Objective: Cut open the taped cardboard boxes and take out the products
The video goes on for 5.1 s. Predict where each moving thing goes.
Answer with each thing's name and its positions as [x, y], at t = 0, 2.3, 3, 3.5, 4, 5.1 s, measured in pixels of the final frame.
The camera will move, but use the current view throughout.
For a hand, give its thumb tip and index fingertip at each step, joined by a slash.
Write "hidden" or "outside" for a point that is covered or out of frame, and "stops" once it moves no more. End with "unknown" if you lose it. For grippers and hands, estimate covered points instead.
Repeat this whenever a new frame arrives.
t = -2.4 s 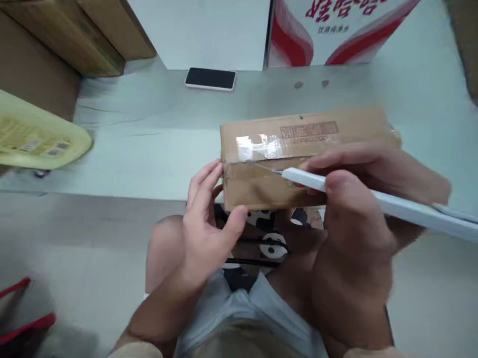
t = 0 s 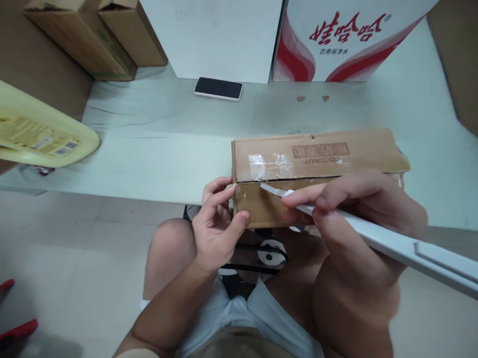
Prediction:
cardboard box with green print: [310, 174] [258, 178] [255, 188] [267, 178] [289, 164] [277, 176]
white utility knife: [373, 236] [328, 166] hidden hidden hidden hidden
left hand: [247, 215]/[235, 189] [162, 203]/[179, 202] [141, 224]/[174, 213] [128, 208]/[179, 204] [195, 159]/[199, 155] unknown
right hand: [306, 205]/[314, 215] [320, 176]/[322, 164] [287, 199]/[272, 191] [372, 194]/[371, 175] [345, 178]/[377, 153] [347, 178]/[374, 182]

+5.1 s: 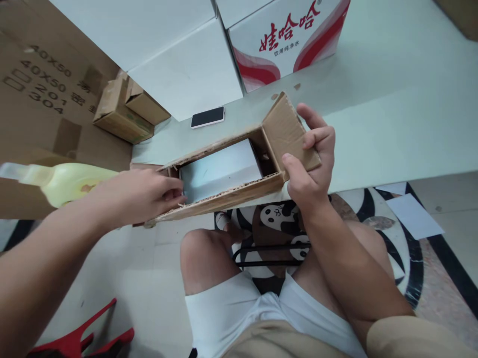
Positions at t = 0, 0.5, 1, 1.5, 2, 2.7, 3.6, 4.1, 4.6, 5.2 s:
cardboard box with green print: [228, 171] [229, 167] [228, 167] [233, 158] [231, 155] [230, 155] [270, 159] [240, 118] [223, 124] [223, 124]
light blue product box: hidden [223, 172] [233, 167] [225, 155] [232, 156] [228, 156] hidden hidden [179, 198] [251, 283]
right hand: [287, 155]/[301, 153] [284, 154]/[291, 147] [281, 154]/[300, 153] [282, 153]/[302, 151] [289, 151]/[309, 148] [285, 152]/[308, 147] [307, 138]/[327, 136] [276, 100]/[295, 84] [260, 187]/[250, 184] [301, 301]/[284, 260]

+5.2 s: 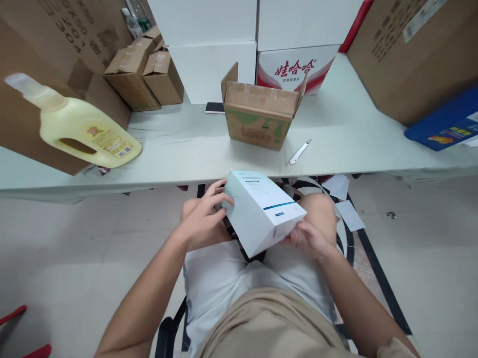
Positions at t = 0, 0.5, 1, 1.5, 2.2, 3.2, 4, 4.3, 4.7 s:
cardboard box with green print: [259, 112] [259, 112] [259, 112] [259, 112] [259, 112] [255, 98] [362, 73] [365, 82] [339, 66]
light blue product box: [263, 211] [262, 156] [231, 31] [288, 140] [346, 110] [327, 54] [327, 54] [327, 54] hidden
left hand: [225, 208]/[230, 206] [231, 181]/[227, 157] [214, 82]/[201, 52] [243, 179]/[251, 160] [246, 160]/[246, 153] stops
right hand: [295, 222]/[279, 210] [274, 190]/[283, 169] unknown

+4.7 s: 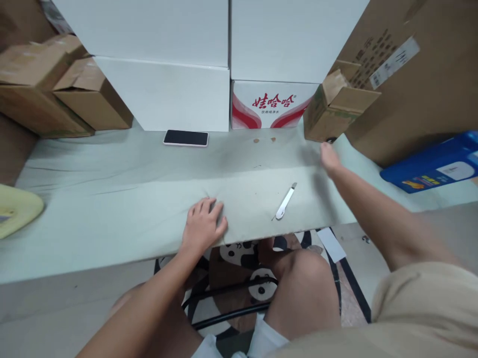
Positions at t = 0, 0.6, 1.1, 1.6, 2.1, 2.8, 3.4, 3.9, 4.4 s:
white utility knife: [285, 202] [285, 202] [285, 202] [285, 202] [285, 202] [285, 202] [287, 192] [289, 195] [312, 210]
small plain taped cardboard box: [93, 94] [93, 94] [93, 94] [93, 94] [101, 97] [106, 132] [218, 216] [222, 214] [221, 220]
left hand: [221, 217]/[221, 205] [199, 207]/[202, 197] [102, 104]/[63, 83] [127, 110]/[88, 88] [124, 104]/[84, 86] [129, 147]/[86, 134] [200, 269]/[187, 239] [181, 249]/[170, 216] [180, 249]/[174, 223]
right hand: [322, 141]/[314, 142] [266, 211]/[267, 199] [267, 214]/[266, 202] [266, 211]/[265, 200] [266, 212]/[265, 200] [268, 210]/[266, 199] [275, 206]/[275, 195] [287, 199]/[281, 189] [294, 224]/[288, 212]

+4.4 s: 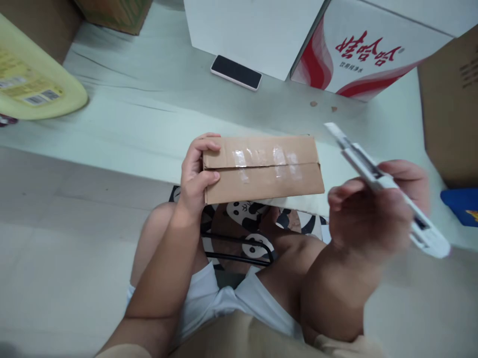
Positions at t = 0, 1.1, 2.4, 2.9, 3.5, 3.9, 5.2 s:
white utility knife: [388, 189] [347, 201] [360, 206] [354, 206] [366, 206] [363, 203] [358, 189]
right hand: [389, 189]/[391, 173] [316, 188]/[322, 182] [328, 189]/[335, 193] [323, 189]/[329, 198] [336, 190]/[344, 200] [327, 185]/[328, 200] [332, 181]/[331, 180]

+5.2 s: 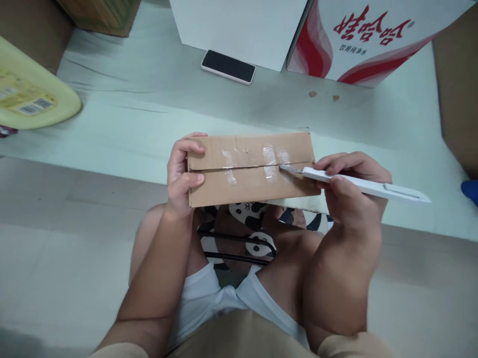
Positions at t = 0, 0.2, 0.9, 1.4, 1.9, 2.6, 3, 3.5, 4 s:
white utility knife: [357, 185] [355, 184] [366, 190] [365, 191] [363, 189] [370, 190] [373, 193] [387, 184] [320, 144]
left hand: [205, 178]/[196, 160] [204, 177]/[197, 159] [207, 184]/[198, 159] [204, 175]/[198, 160] [205, 177]/[200, 159] [207, 177]/[199, 160] [209, 181]/[199, 160] [207, 177]/[197, 160] [205, 175]/[188, 142]
right hand: [325, 177]/[325, 176] [318, 176]/[318, 178] [341, 180]/[338, 179] [338, 181]/[331, 189] [335, 181]/[329, 187] [327, 177]/[335, 190] [323, 173]/[324, 186] [409, 165]/[375, 167] [323, 159]/[318, 155]

